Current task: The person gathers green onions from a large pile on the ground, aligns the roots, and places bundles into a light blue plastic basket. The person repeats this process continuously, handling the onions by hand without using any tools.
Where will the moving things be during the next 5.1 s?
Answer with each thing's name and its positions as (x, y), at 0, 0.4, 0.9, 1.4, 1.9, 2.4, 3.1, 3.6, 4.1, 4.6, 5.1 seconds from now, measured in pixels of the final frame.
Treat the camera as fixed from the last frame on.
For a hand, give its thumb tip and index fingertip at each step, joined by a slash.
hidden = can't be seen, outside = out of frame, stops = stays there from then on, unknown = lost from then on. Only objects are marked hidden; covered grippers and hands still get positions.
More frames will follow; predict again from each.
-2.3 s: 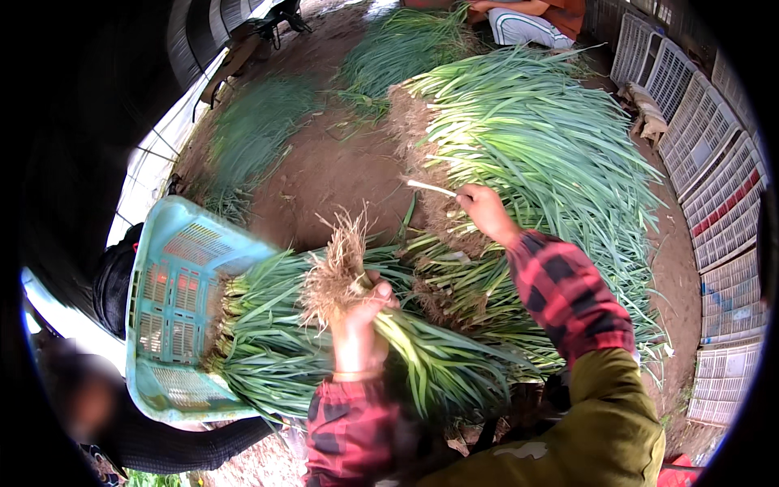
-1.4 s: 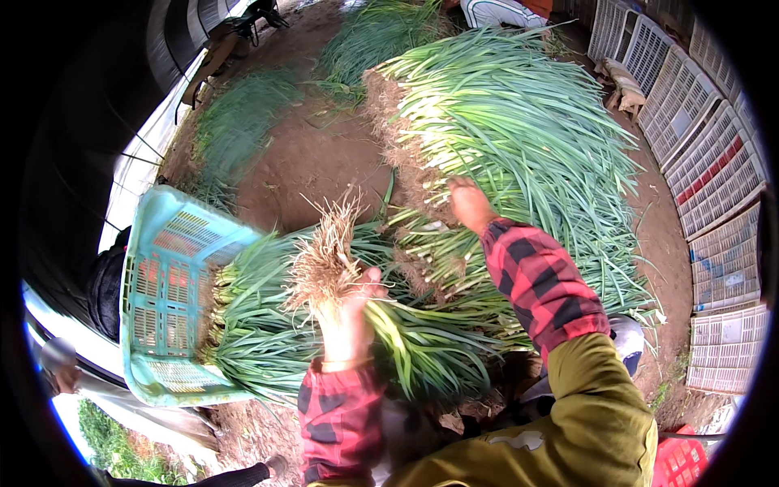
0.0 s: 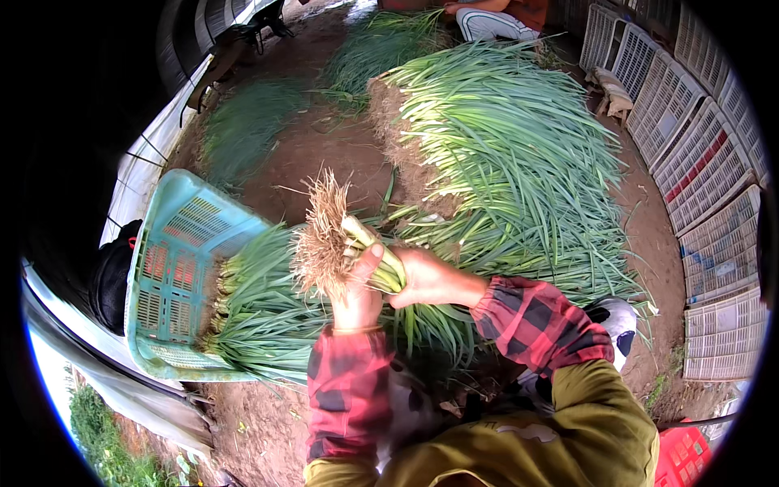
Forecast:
bunch of green onions: (383, 278) (366, 280) (368, 277) (380, 296) (383, 297) (379, 294) (397, 288) (382, 284) (381, 279) (380, 297) (368, 295)
pair of green onions: hidden hidden (450, 189) (435, 251) (436, 256) (416, 250) (400, 276) hidden hidden hidden hidden
single green onion: hidden hidden hidden hidden hidden hidden hidden hidden (473, 204) (461, 208) (393, 219)
left hand: (372, 251)/(353, 221) (360, 246)/(344, 227) (365, 245)/(342, 224) (376, 261)/(366, 233) (372, 261)/(363, 238) (366, 266)/(360, 229) (392, 271)/(369, 225) (365, 263)/(363, 253) (364, 256)/(358, 248) (367, 268)/(353, 252) (357, 279)/(360, 258)
right hand: (388, 307)/(380, 271) (398, 224)/(404, 220) (443, 192)/(446, 192) (416, 236)/(418, 248) (416, 246)/(406, 247) (407, 259)/(413, 259) (399, 318)/(395, 286) (428, 215)/(430, 208) (466, 212)/(463, 204) (461, 222)/(461, 220) (388, 232)/(389, 221)

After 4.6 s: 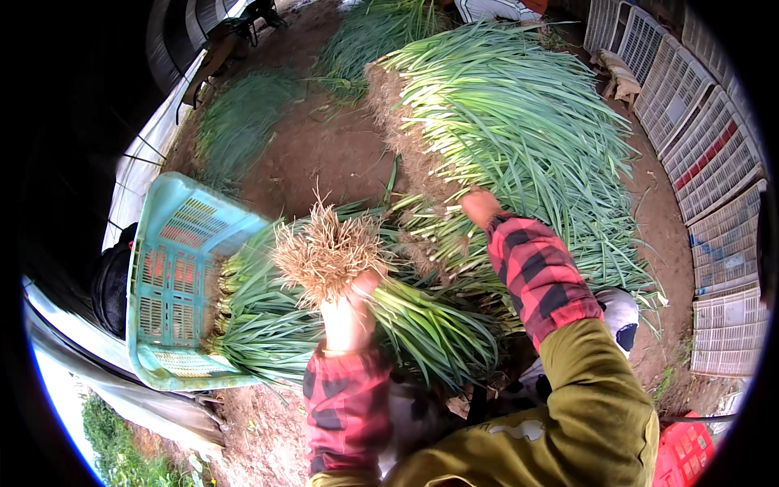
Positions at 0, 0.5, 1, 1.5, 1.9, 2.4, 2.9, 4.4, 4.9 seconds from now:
bunch of green onions: (387, 302) (374, 303) (373, 325) (360, 315) (358, 306) (361, 314) (357, 332) (343, 324) (355, 339)
single green onion: (469, 197) (399, 218) (380, 277) hidden hidden hidden hidden hidden hidden
single green onion: hidden hidden hidden hidden hidden (468, 234) (370, 271) (333, 301) (334, 306)
left hand: (372, 272)/(357, 254) (361, 287)/(364, 262) (354, 301)/(329, 248) (328, 291)/(318, 266) (338, 288)/(326, 263) (350, 288)/(335, 259) (323, 312)/(332, 273) (308, 293)/(322, 257) (327, 310)/(332, 259)
right hand: (469, 213)/(469, 210) (394, 233)/(394, 220) (353, 285)/(341, 259) (443, 241)/(436, 230) (457, 247)/(445, 235) (472, 247)/(464, 233) (340, 282)/(324, 248) (337, 306)/(314, 272) (326, 288)/(329, 275)

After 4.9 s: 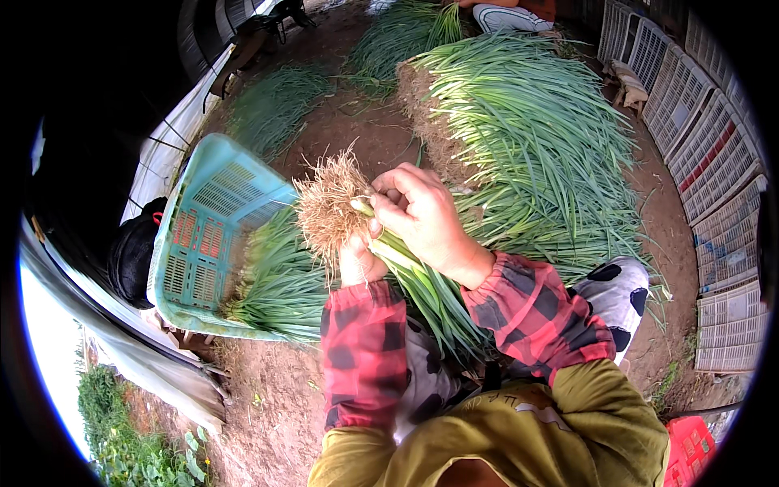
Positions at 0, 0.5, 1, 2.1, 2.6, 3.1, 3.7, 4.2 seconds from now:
bunch of green onions: (392, 253) (396, 247) (397, 293) (386, 266) (400, 289) (403, 311) (389, 296) (385, 292)
single green onion: hidden hidden hidden hidden hidden hidden (471, 225) (452, 219)
left hand: (372, 224)/(377, 191) (377, 230)/(378, 199) (379, 275)/(389, 236) (370, 247)/(358, 220) (386, 261)/(378, 229) (392, 308)/(396, 260) (374, 292)/(373, 261) (371, 279)/(376, 259)
right hand: (375, 201)/(379, 192) (383, 260)/(384, 197) (396, 298)/(390, 293) (398, 232)/(394, 199) (402, 288)/(389, 240) (412, 331)/(400, 318) (464, 231)/(462, 225) (446, 228)/(449, 222)

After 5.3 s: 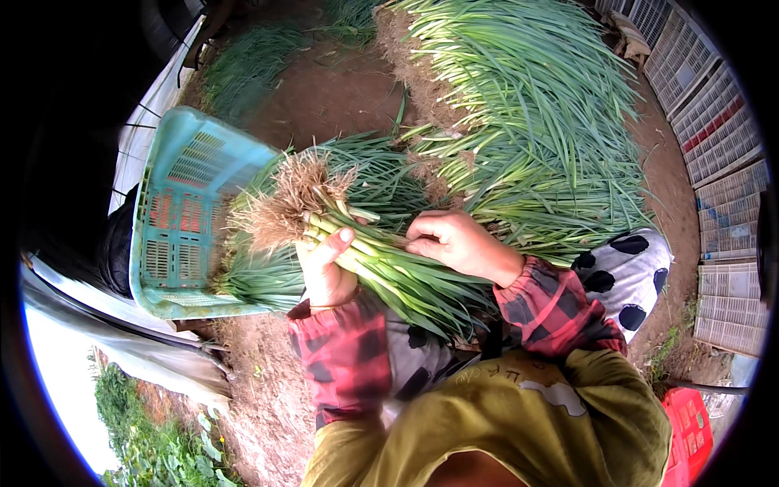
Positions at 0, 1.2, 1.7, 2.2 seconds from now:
bunch of green onions: (368, 256) (358, 240) (366, 246) (350, 258)
single green onion: hidden (461, 146) (394, 173) (366, 204)
left hand: (344, 231)/(336, 201) (354, 229)/(328, 200) (354, 240)/(347, 202) (329, 257)/(325, 212)
right hand: (410, 242)/(408, 237) (455, 155)/(453, 152) (381, 179)/(375, 185) (359, 218)/(341, 181)

